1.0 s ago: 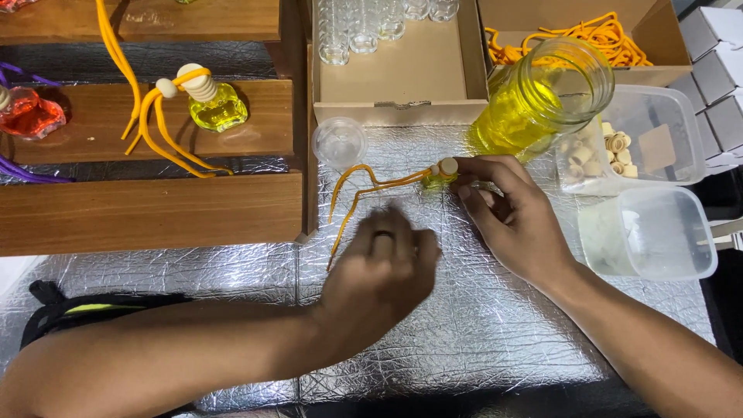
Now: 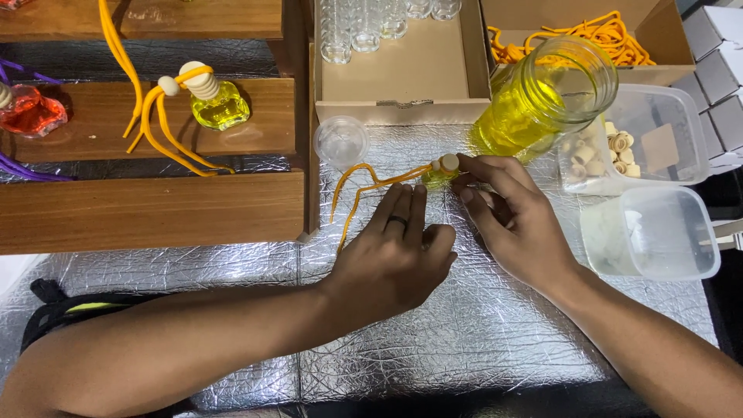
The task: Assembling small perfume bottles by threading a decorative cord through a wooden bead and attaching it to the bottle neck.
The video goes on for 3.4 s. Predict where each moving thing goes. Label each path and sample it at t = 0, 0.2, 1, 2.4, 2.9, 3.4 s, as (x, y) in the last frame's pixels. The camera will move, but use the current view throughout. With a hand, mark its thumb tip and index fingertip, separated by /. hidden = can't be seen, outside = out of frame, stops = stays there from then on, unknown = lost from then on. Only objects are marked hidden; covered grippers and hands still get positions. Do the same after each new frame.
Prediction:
left hand: (448, 244)/(424, 243) (448, 261)/(441, 258) (460, 272)/(449, 227) (461, 262)/(430, 216) stops
right hand: (466, 194)/(455, 159) (470, 194)/(461, 161) (466, 198)/(458, 168) (464, 198)/(450, 181) stops

